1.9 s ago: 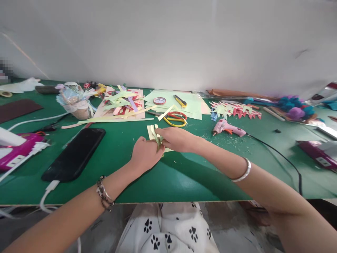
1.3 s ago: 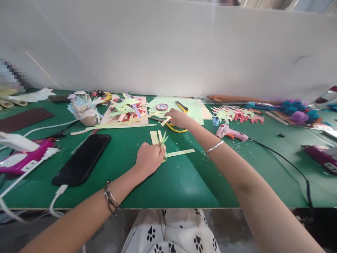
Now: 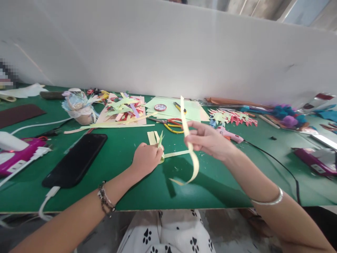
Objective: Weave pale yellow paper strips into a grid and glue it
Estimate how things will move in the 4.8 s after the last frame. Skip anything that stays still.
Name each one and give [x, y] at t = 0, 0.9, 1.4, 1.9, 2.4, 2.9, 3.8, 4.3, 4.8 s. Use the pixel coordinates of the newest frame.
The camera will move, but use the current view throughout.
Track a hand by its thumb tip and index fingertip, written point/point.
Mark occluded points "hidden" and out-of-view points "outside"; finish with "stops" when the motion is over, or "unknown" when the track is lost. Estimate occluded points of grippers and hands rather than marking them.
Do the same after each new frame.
woven pale yellow paper strip grid: [160, 147] [160, 147] [160, 147] [162, 149] [163, 152] [165, 153] stops
long pale yellow paper strip: [191, 149] [173, 174] [173, 180] [167, 178] [171, 179] [173, 182] [174, 179] [170, 170] [170, 168]
left hand: [161, 147]/[160, 155] [162, 147]/[157, 158] [162, 147]/[157, 161] [164, 145]/[158, 160] [163, 146]/[163, 152] [173, 161]/[164, 154] [164, 155]/[161, 161] [164, 151]/[160, 157] [167, 154]/[167, 151]
right hand: [185, 139]/[184, 131] [171, 160]/[169, 159] [183, 166]/[169, 170] [172, 175]/[170, 177] [173, 174]/[172, 175] [173, 176]/[173, 178] [172, 182]/[177, 182] [173, 179]/[174, 181] [173, 179]/[174, 181]

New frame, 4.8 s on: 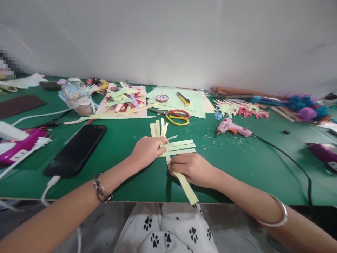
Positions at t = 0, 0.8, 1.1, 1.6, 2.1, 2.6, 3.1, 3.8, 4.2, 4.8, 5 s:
long pale yellow paper strip: [169, 162] [168, 161] [169, 161] [169, 162] [171, 170] [176, 161] [170, 141] [167, 149] [167, 145] stops
left hand: [166, 147]/[167, 144] [167, 149]/[159, 150] [168, 148]/[159, 150] [166, 143]/[158, 153] [162, 139]/[160, 148] [161, 139]/[164, 147] [163, 138]/[163, 148] [166, 140]/[163, 148] [162, 156]/[164, 149] [156, 160]/[165, 154] [159, 157]/[162, 146]
right hand: [172, 173]/[173, 174] [174, 172]/[174, 175] [173, 172]/[173, 175] [173, 174]/[171, 174] [173, 173]/[173, 175] [173, 159]/[170, 162] [167, 151]/[172, 154] [167, 162]/[167, 151] [180, 154]/[183, 150] [172, 164]/[169, 155] [169, 169]/[170, 154]

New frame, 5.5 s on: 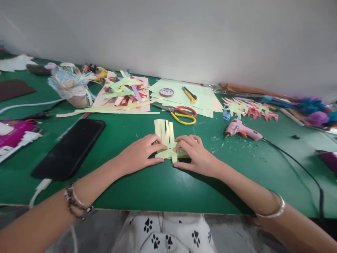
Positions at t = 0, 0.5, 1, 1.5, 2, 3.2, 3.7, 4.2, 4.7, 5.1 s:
left hand: [164, 160]/[167, 151] [163, 160]/[165, 156] [163, 158]/[164, 157] [163, 158]/[166, 158] [165, 158]/[166, 148] [160, 160]/[163, 149] [161, 159]/[165, 152] [162, 159]/[171, 151] [162, 159]/[166, 144] [161, 159]/[167, 143]
right hand: [174, 164]/[179, 154] [173, 161]/[175, 151] [175, 155]/[175, 146] [176, 156]/[176, 157] [174, 161]/[175, 155] [177, 156]/[176, 150] [175, 159]/[172, 152] [175, 160]/[170, 153] [171, 163]/[171, 154] [170, 164]/[171, 153]

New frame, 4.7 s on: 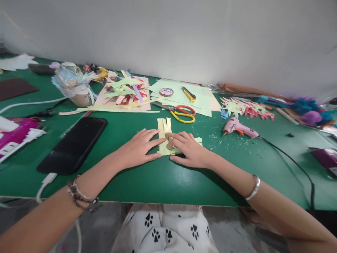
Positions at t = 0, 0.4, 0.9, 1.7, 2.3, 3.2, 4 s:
left hand: [162, 155]/[166, 141] [161, 155]/[167, 140] [161, 155]/[169, 147] [161, 154]/[171, 154] [161, 154]/[172, 154] [163, 153]/[164, 144] [165, 149]/[163, 134]
right hand: [171, 159]/[171, 151] [170, 160]/[170, 150] [170, 152]/[170, 149] [159, 127]/[155, 121] [164, 121]/[159, 122] [164, 121]/[161, 120] [170, 121]/[165, 113]

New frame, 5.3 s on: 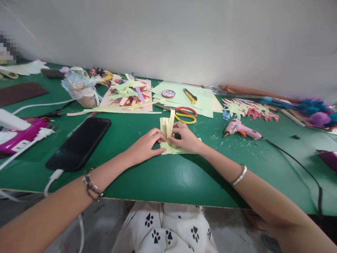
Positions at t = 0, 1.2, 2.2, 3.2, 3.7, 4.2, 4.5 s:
left hand: [166, 149]/[166, 143] [167, 152]/[166, 151] [164, 153]/[164, 153] [164, 154]/[165, 152] [166, 154]/[168, 149] [170, 149]/[168, 147] [169, 147]/[165, 149]
right hand: [168, 138]/[170, 140] [172, 132]/[169, 127] [175, 153]/[175, 149] [184, 154]/[185, 145] [185, 148]/[182, 147] [185, 143]/[182, 149] [185, 145]/[184, 152]

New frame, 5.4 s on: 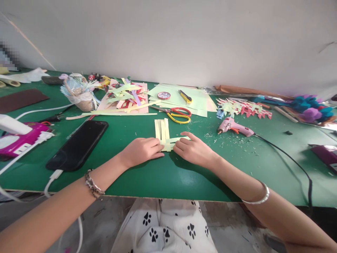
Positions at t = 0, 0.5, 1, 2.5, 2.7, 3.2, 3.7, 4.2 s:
left hand: [163, 153]/[160, 149] [162, 153]/[160, 148] [160, 150]/[158, 150] [160, 151]/[161, 144] [160, 150]/[162, 142] [159, 151]/[160, 134] [159, 151]/[160, 135] [160, 151]/[164, 137]
right hand: [178, 146]/[179, 151] [179, 146]/[180, 151] [180, 146]/[181, 151] [165, 152]/[163, 143] [165, 152]/[163, 144] [165, 152]/[162, 143] stops

